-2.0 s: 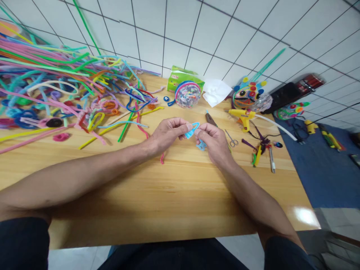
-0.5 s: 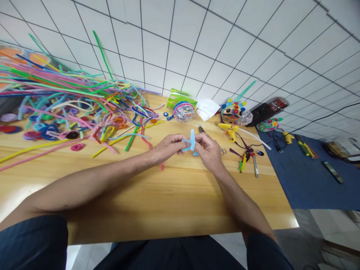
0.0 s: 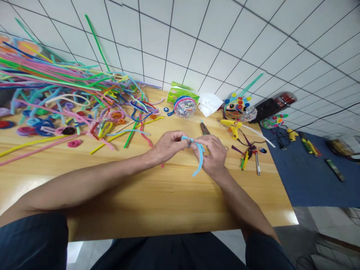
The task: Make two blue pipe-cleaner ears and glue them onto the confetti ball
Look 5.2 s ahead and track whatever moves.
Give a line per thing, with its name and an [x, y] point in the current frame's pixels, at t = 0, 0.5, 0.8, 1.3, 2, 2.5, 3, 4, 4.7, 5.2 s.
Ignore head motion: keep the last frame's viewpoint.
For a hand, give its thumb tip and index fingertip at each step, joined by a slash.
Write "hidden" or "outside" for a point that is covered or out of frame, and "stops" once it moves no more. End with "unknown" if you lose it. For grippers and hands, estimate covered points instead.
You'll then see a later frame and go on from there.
light blue pipe cleaner: [195, 145] [192, 141] [189, 142] [191, 142] [193, 142] [190, 142] [189, 142] [195, 139] [191, 143] [186, 143]
left hand: [191, 143]/[186, 147] [197, 138]/[189, 144] [195, 135]/[188, 141] [195, 137]/[188, 143] [197, 142]/[189, 144] [196, 138]/[188, 142] [196, 139]/[188, 142] [197, 150]/[193, 133] [197, 142]/[191, 143] [194, 147]/[187, 147]
right hand: [193, 145]/[191, 143] [193, 146]/[190, 142] [196, 144]/[194, 138] [190, 142]/[192, 138] [193, 141]/[192, 141] [190, 141]/[193, 136] [190, 140]/[192, 144] [201, 142]/[199, 134] [196, 142]/[192, 138] [190, 144]/[186, 138]

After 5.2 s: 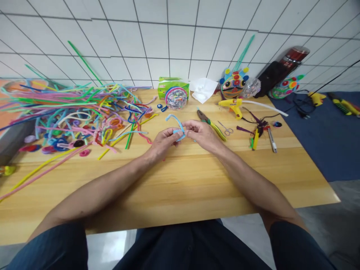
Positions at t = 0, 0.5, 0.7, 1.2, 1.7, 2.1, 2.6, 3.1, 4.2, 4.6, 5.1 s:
light blue pipe cleaner: [179, 132] [182, 132] [182, 134] [182, 134] [184, 133] [184, 133] [184, 132] [186, 139] [185, 137] [181, 135] [180, 135]
left hand: [186, 133]/[183, 136] [188, 139]/[187, 139] [187, 139]/[187, 140] [188, 141]/[184, 141] [187, 140]/[180, 141] [186, 141]/[179, 140] [186, 140]/[179, 140] [187, 140]/[184, 141] [185, 138]/[181, 142] [182, 132]/[179, 136] [183, 131]/[179, 136]
right hand: [184, 133]/[180, 128] [185, 133]/[184, 128] [185, 136]/[184, 131] [185, 136]/[184, 131] [185, 134]/[188, 130] [183, 137]/[186, 130] [183, 136]/[186, 129] [186, 130]/[185, 127] [184, 136]/[184, 137] [185, 138]/[182, 136] [186, 138]/[180, 136]

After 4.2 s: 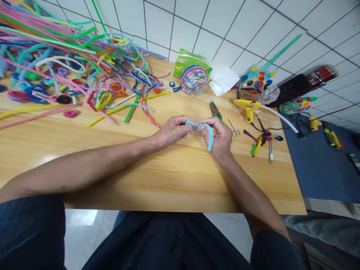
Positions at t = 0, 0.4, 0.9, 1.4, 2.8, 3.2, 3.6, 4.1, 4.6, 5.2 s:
left hand: [196, 127]/[191, 131] [197, 120]/[192, 123] [199, 119]/[192, 123] [198, 119]/[194, 123] [198, 119]/[192, 126] [198, 123]/[193, 125] [196, 118]/[194, 125] [198, 129]/[194, 130] [196, 122]/[191, 124] [198, 115]/[193, 122]

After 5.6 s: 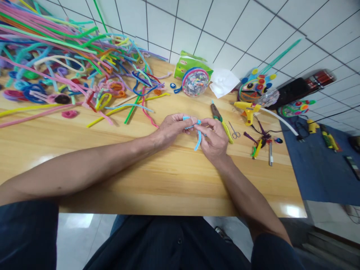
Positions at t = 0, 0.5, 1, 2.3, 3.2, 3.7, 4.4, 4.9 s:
left hand: [201, 121]/[195, 125] [201, 120]/[195, 125] [201, 127]/[195, 126] [201, 125]/[194, 130] [194, 127]/[192, 129] [196, 124]/[195, 129] [194, 129]/[193, 132] [202, 130]/[191, 132]
right hand: [199, 130]/[191, 128] [196, 127]/[200, 124] [195, 127]/[202, 123] [193, 130]/[198, 124] [203, 121]/[200, 123] [199, 127]/[201, 123] [196, 126]/[200, 121] [194, 128]/[201, 123]

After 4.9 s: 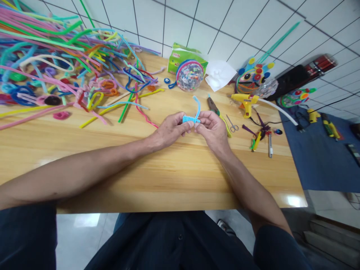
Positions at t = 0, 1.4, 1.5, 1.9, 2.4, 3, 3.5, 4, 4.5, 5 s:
light blue pipe cleaner: [192, 119] [192, 122] [191, 121] [187, 116] [188, 116] [188, 122] [188, 123] [186, 127] [189, 122] [188, 119]
left hand: [197, 124]/[188, 127] [195, 125]/[188, 132] [194, 122]/[188, 130] [193, 116]/[189, 123] [196, 118]/[192, 121] [196, 113]/[190, 121] [195, 117]/[189, 124] [197, 119]/[186, 125] [192, 115]/[190, 119] [192, 122]/[191, 123]
right hand: [190, 122]/[197, 117] [202, 120]/[201, 120] [201, 122]/[198, 121] [194, 126]/[192, 126] [198, 123]/[191, 119] [195, 124]/[189, 121] [189, 124]/[196, 120] [190, 124]/[195, 117] [191, 123]/[195, 115] [196, 119]/[196, 115]

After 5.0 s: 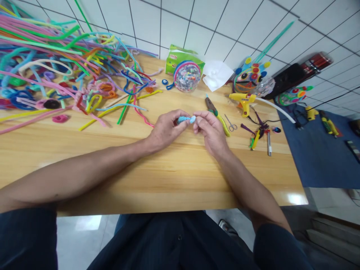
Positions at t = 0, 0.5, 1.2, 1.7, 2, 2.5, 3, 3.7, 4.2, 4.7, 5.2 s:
light blue pipe cleaner: [186, 119] [187, 117] [184, 118] [184, 117] [184, 117] [180, 116] [187, 120] [187, 127] [187, 127] [188, 123] [188, 123]
left hand: [190, 122]/[189, 123] [192, 123]/[189, 123] [189, 120]/[184, 125] [191, 114]/[187, 116] [191, 113]/[187, 117] [190, 118]/[184, 122] [192, 112]/[188, 121] [195, 122]/[190, 124] [194, 119]/[190, 123] [187, 126]/[189, 126] [192, 129]/[185, 131]
right hand: [194, 119]/[194, 116] [192, 122]/[192, 116] [195, 123]/[191, 121] [194, 127]/[186, 125] [193, 127]/[186, 126] [185, 132]/[182, 128] [189, 120]/[193, 125] [193, 126]/[195, 129] [191, 124]/[194, 127] [189, 120]/[194, 128] [191, 122]/[193, 122]

